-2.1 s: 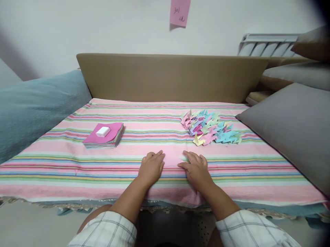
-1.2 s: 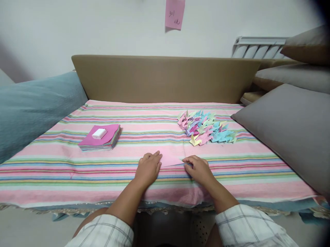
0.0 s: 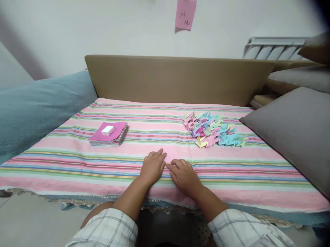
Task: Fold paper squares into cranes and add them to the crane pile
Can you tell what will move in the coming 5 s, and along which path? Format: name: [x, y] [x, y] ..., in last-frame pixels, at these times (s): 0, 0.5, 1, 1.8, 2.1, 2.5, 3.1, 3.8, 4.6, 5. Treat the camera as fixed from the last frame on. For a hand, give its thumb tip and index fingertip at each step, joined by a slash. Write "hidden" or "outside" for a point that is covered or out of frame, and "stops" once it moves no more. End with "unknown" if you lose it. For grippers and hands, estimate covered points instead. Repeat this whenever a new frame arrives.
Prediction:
light pink paper square: [171, 155] [161, 158] [161, 160] [166, 157] [168, 161] [167, 162] [170, 164] [168, 160] [168, 161] [169, 158]
left hand: [164, 162]/[167, 154] [149, 164]/[150, 152] [137, 162]/[143, 156] [150, 167]/[153, 167] [150, 168]/[155, 166] [150, 170]/[155, 166] [154, 175]/[163, 166] [158, 167]/[152, 171] [157, 162]/[154, 159] [175, 182]/[173, 164]
right hand: [171, 172]/[165, 165] [171, 172]/[165, 166] [172, 173]/[165, 167] [184, 163]/[182, 163] [186, 165]/[181, 164] [185, 170]/[178, 165] [185, 168]/[178, 166] [182, 165]/[180, 165] [180, 160]/[186, 166] [180, 161]/[186, 166]

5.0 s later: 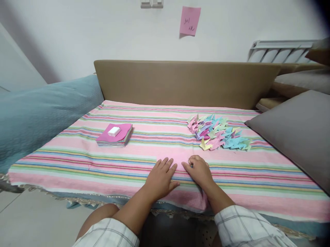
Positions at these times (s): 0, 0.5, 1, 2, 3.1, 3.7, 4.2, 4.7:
right hand: [184, 162]/[190, 168] [184, 163]/[190, 168] [187, 166]/[185, 159] [186, 166]/[186, 156] [184, 171]/[178, 171] [189, 177]/[181, 169] [186, 170]/[181, 165] [183, 163]/[188, 169]

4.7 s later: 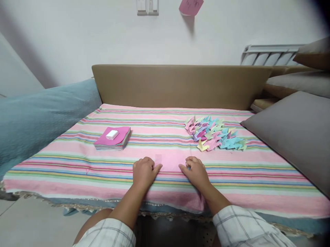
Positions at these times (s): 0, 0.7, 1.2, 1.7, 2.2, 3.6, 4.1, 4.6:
light pink paper square: [171, 163] [174, 162] [174, 162] [174, 162] [169, 163] [175, 167] [177, 170] [171, 167]
left hand: [160, 165]/[153, 170] [180, 191]/[176, 167] [180, 191]/[177, 167] [178, 190]/[178, 168] [166, 188]/[168, 171] [171, 185]/[174, 186] [165, 177]/[170, 171] [157, 176]/[158, 175]
right hand: [181, 165]/[186, 170] [180, 166]/[187, 171] [181, 166]/[187, 172] [183, 166]/[184, 155] [183, 166]/[180, 163] [190, 163]/[188, 162] [194, 166]/[186, 168] [189, 171]/[183, 169]

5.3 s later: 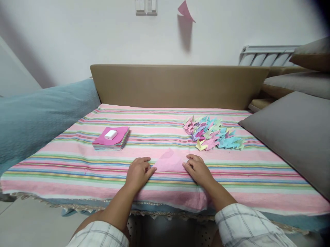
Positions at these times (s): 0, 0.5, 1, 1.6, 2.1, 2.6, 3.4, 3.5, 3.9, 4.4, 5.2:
left hand: [155, 168]/[148, 174] [157, 167]/[161, 163] [180, 198]/[181, 179] [179, 197]/[180, 178] [178, 196]/[179, 177] [179, 196]/[180, 177] [178, 196]/[179, 176] [178, 195]/[179, 174] [185, 195]/[182, 170] stops
right hand: [184, 163]/[187, 169] [183, 165]/[188, 170] [183, 166]/[182, 162] [194, 171]/[185, 171] [202, 167]/[194, 166] [189, 163]/[191, 171] [188, 167]/[190, 172] [188, 167]/[190, 172] [189, 169]/[191, 173] [189, 166]/[190, 172] [188, 166]/[189, 171]

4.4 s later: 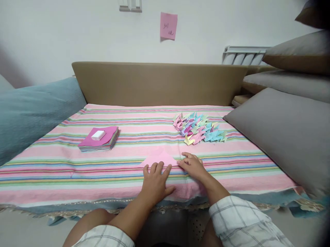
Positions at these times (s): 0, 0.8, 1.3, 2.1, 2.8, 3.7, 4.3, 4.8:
left hand: [174, 187]/[172, 166] [174, 187]/[170, 164] [175, 187]/[171, 165] [175, 187]/[170, 165] [176, 189]/[176, 165] [172, 189]/[168, 166] [155, 193]/[150, 169] [146, 167]/[143, 159]
right hand: [178, 161]/[179, 167] [177, 161]/[178, 166] [178, 161]/[178, 165] [177, 161]/[178, 166] [177, 163]/[181, 167] [178, 168]/[168, 166] [178, 169]/[168, 167] [174, 166]/[174, 158]

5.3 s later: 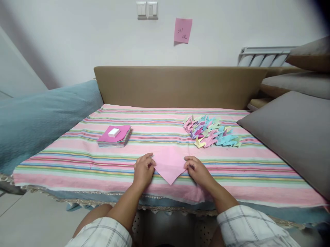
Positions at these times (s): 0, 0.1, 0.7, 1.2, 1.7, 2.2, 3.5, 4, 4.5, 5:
light pink paper square: [170, 165] [169, 166] [171, 158] [172, 165] [169, 162] [169, 161] [171, 161] [169, 160] [167, 162] [168, 162]
left hand: [151, 166]/[155, 166] [150, 165]/[155, 167] [172, 178]/[173, 170] [160, 171]/[164, 171] [158, 170]/[155, 171] [157, 165]/[158, 160] [179, 188]/[175, 166] [179, 187]/[175, 166] [157, 180]/[156, 169] [154, 170]/[154, 163]
right hand: [190, 168]/[184, 169] [191, 171]/[183, 171] [186, 165]/[182, 163] [189, 170]/[182, 160] [184, 168]/[183, 168] [183, 163]/[187, 168] [195, 165]/[190, 163] [182, 166]/[179, 164] [181, 168]/[178, 168] [183, 167]/[181, 159]

